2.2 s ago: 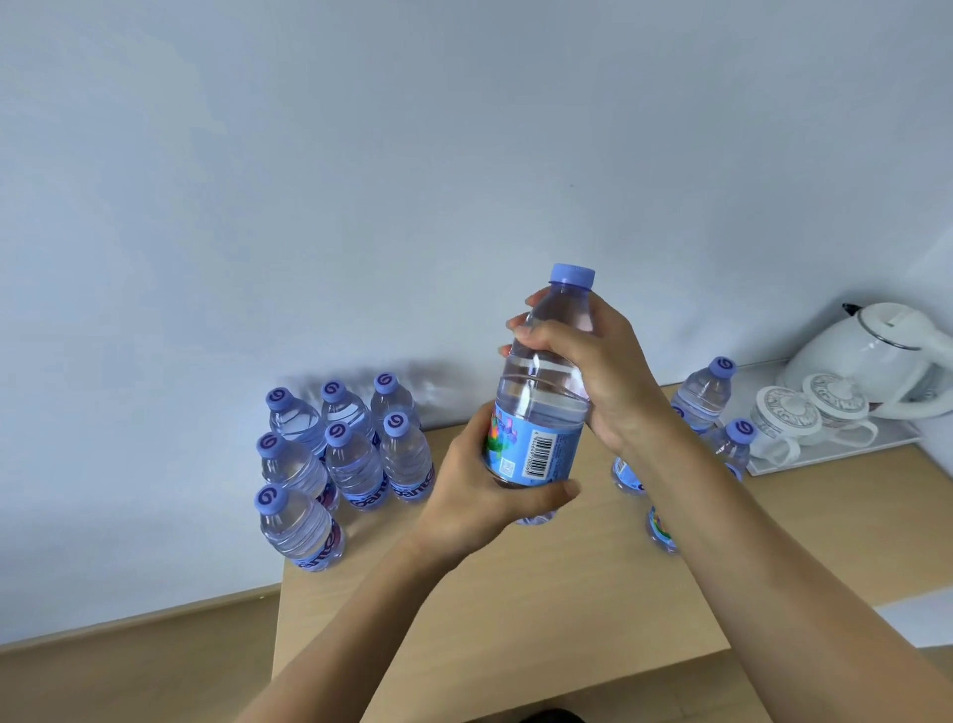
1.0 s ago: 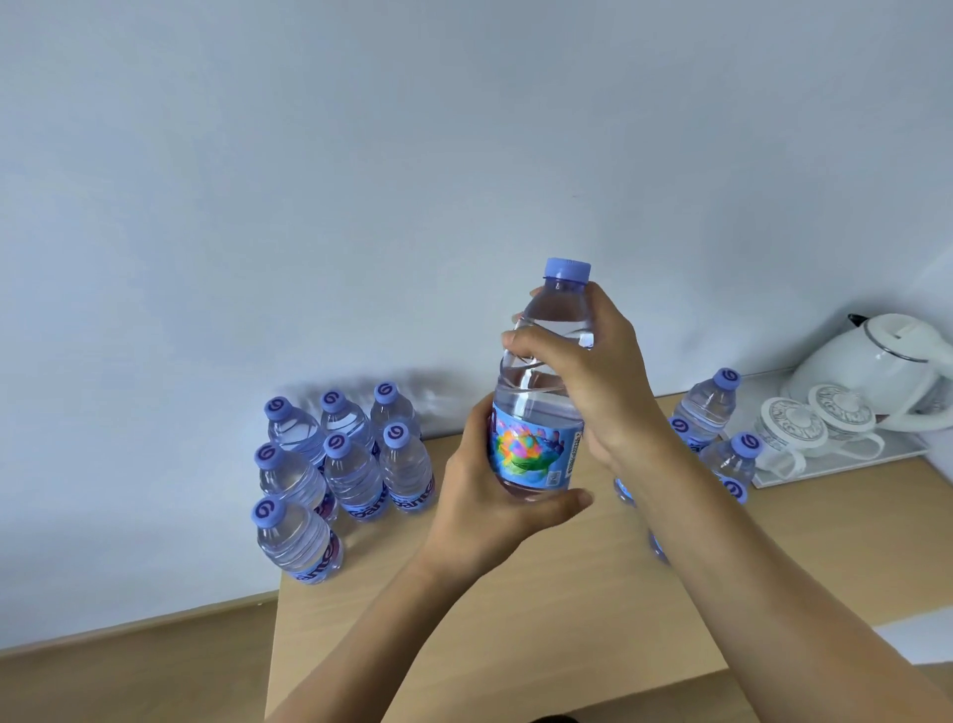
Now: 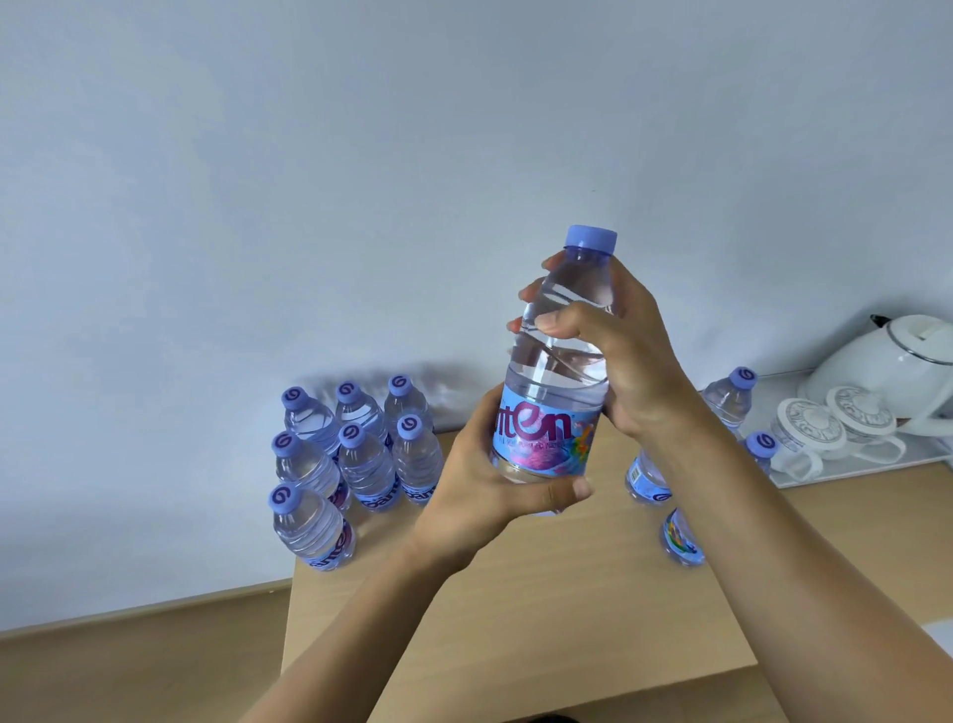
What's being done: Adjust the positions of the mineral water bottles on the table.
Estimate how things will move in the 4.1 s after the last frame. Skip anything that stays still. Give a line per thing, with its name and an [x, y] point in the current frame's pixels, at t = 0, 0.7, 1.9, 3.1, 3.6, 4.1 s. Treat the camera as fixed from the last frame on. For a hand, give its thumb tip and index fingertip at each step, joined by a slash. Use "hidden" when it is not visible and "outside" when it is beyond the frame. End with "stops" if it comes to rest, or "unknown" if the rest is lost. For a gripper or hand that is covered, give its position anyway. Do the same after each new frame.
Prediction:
clear water bottle with blue cap: [557, 380] [546, 375] [470, 415] [370, 562] [373, 524] [372, 515]
left hand: [584, 488]/[551, 406] [586, 490]/[543, 410] [511, 509]/[478, 455] unknown
right hand: [540, 326]/[542, 275] [513, 318]/[523, 268] [425, 359]/[445, 341] [351, 583]/[358, 528] [346, 540]/[356, 490] [351, 533]/[358, 475]

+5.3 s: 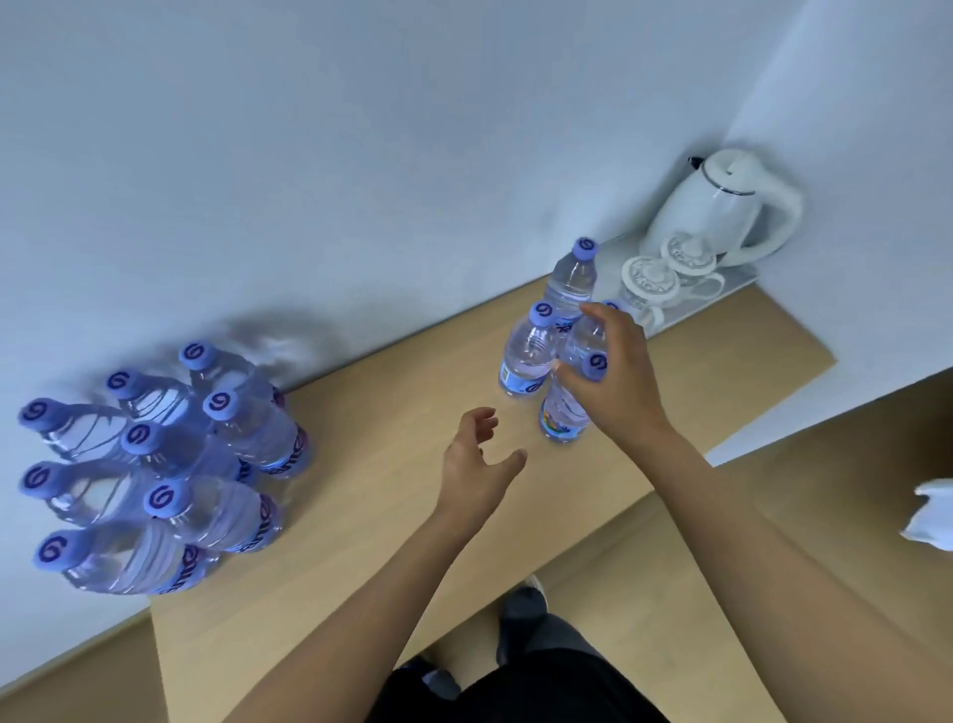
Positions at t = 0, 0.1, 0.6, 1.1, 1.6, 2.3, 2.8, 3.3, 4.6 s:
clear water bottle with blue cap: [570, 402] [570, 402] [576, 395] [475, 378] [360, 374] [347, 363] [342, 353] [328, 341] [294, 302]
left hand: [524, 452]/[497, 413] [550, 441]/[520, 401] [573, 439]/[545, 403] [504, 431]/[461, 391] [419, 424]/[380, 420] [419, 430]/[370, 387] [416, 421]/[365, 379] [405, 420]/[361, 373] [381, 406]/[324, 338]
right hand: [556, 365]/[578, 310] [566, 370]/[590, 322] [555, 399]/[570, 374] [444, 366]/[468, 352] [263, 322]/[297, 311] [259, 295]/[269, 279] [241, 294]/[276, 264] [227, 274]/[237, 242] [194, 233]/[190, 180]

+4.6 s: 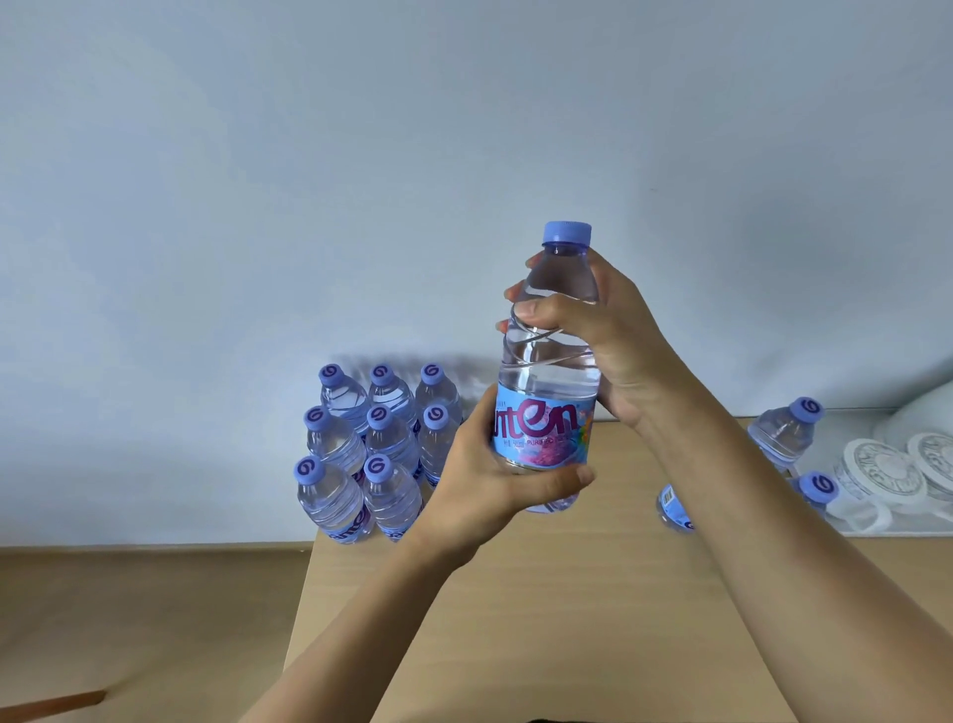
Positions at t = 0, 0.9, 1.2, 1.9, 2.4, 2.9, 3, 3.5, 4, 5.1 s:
clear water bottle with blue cap: [549, 373] [545, 379] [541, 404] [514, 466] [496, 489] [458, 536] [457, 540] [461, 554] [455, 576] [443, 498]
left hand: [589, 477]/[557, 406] [592, 472]/[549, 414] [588, 498]/[545, 431] [555, 545]/[527, 502] [537, 565]/[514, 523] [500, 609]/[473, 564] [496, 614]/[470, 570] [492, 628]/[462, 569] [483, 606]/[457, 549] [452, 533]/[430, 520]
right hand: [520, 311]/[529, 278] [509, 323]/[525, 282] [507, 364]/[525, 332] [480, 427]/[502, 401] [461, 450]/[483, 423] [423, 503]/[447, 479] [423, 508]/[448, 483] [429, 546]/[445, 505] [435, 601]/[445, 541] [424, 512]/[439, 460]

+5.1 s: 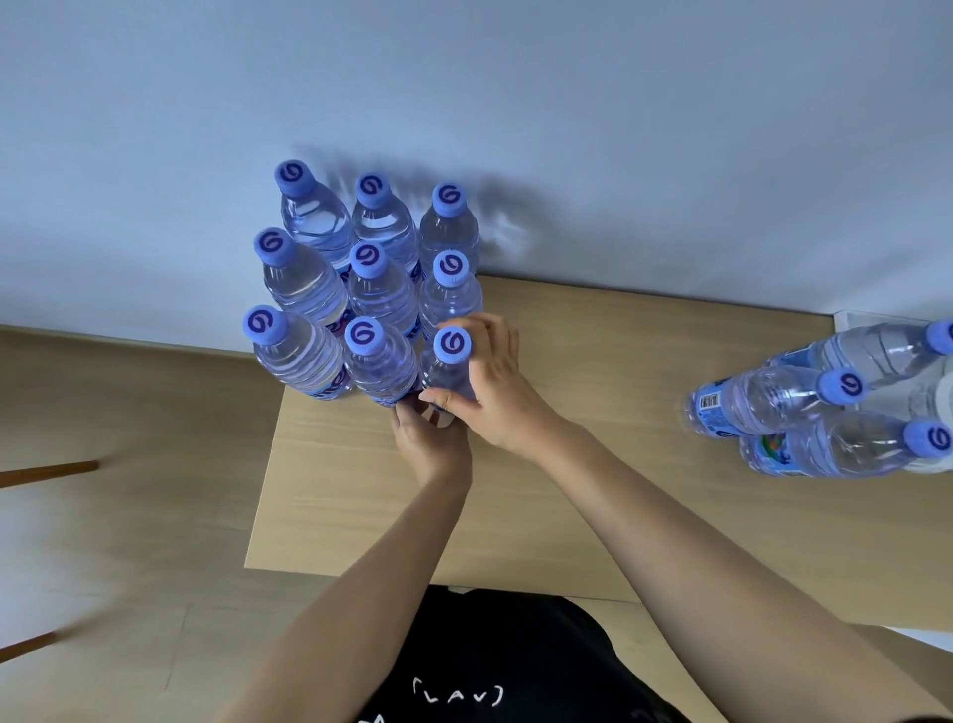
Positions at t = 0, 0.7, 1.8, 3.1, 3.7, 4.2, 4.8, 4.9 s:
clear water bottle with blue cap: [767, 400] [767, 400] [712, 387] [652, 394] [655, 386] [651, 374] stops
left hand: [450, 408]/[424, 388] [543, 440]/[520, 419] [671, 468]/[637, 402] [690, 553]/[652, 462] [702, 562]/[660, 468] [698, 552]/[658, 462] [700, 578]/[656, 470] [699, 573]/[652, 469]
right hand: [422, 392]/[446, 328] [580, 366]/[621, 309] [733, 356]/[747, 347] [687, 313]/[698, 326] [691, 322]/[715, 339] [710, 312]/[705, 282] [699, 329]/[705, 287] [691, 325]/[700, 288]

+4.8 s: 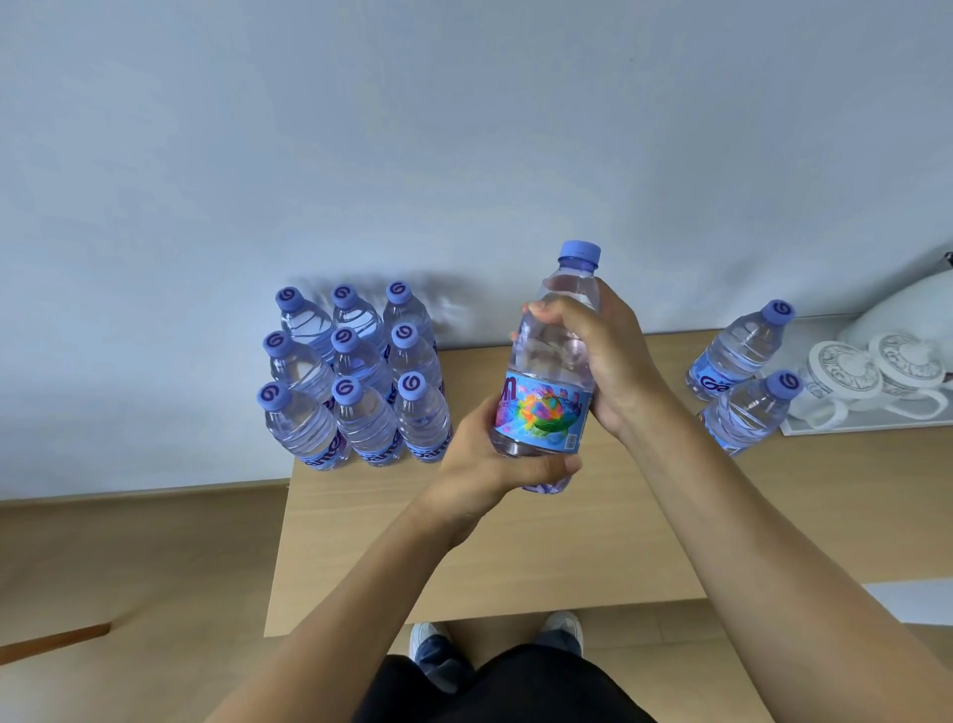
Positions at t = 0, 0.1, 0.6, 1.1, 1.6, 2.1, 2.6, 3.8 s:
clear water bottle with blue cap: [551, 368] [548, 369] [552, 361] [552, 349] [553, 346] [551, 350] [548, 347] [522, 378]
left hand: [577, 468]/[553, 421] [580, 470]/[550, 422] [586, 463]/[550, 406] [585, 448]/[553, 396] [585, 441]/[562, 393] [588, 449]/[549, 390] [583, 448]/[547, 399] [549, 461]/[517, 414]
right hand: [532, 311]/[542, 294] [527, 310]/[540, 295] [529, 306]/[546, 292] [520, 299]/[548, 277] [533, 298]/[536, 275] [526, 305]/[536, 271] [528, 296]/[531, 263] [509, 355]/[516, 322]

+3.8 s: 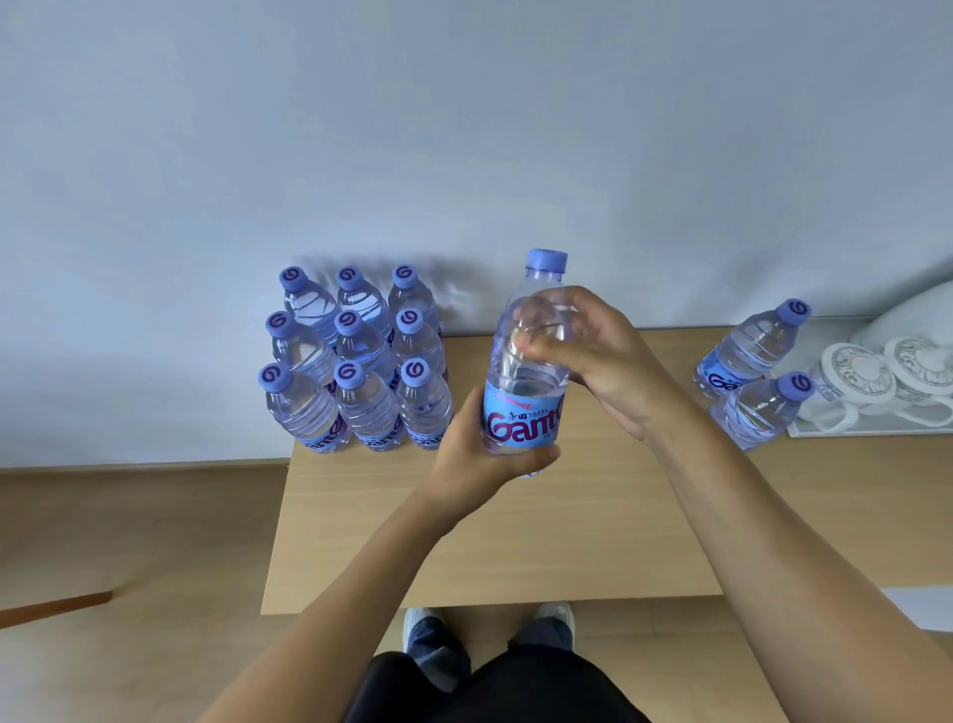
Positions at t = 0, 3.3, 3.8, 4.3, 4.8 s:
clear water bottle with blue cap: [529, 370] [463, 316] stops
left hand: [552, 455]/[522, 406] [510, 377]/[468, 371] [576, 385]/[549, 369] [679, 388]/[659, 367] [647, 424]/[629, 405]
right hand: [517, 346]/[525, 312] [488, 333]/[506, 294] [621, 338]/[637, 306] [761, 363]/[781, 338] [734, 390]/[754, 379]

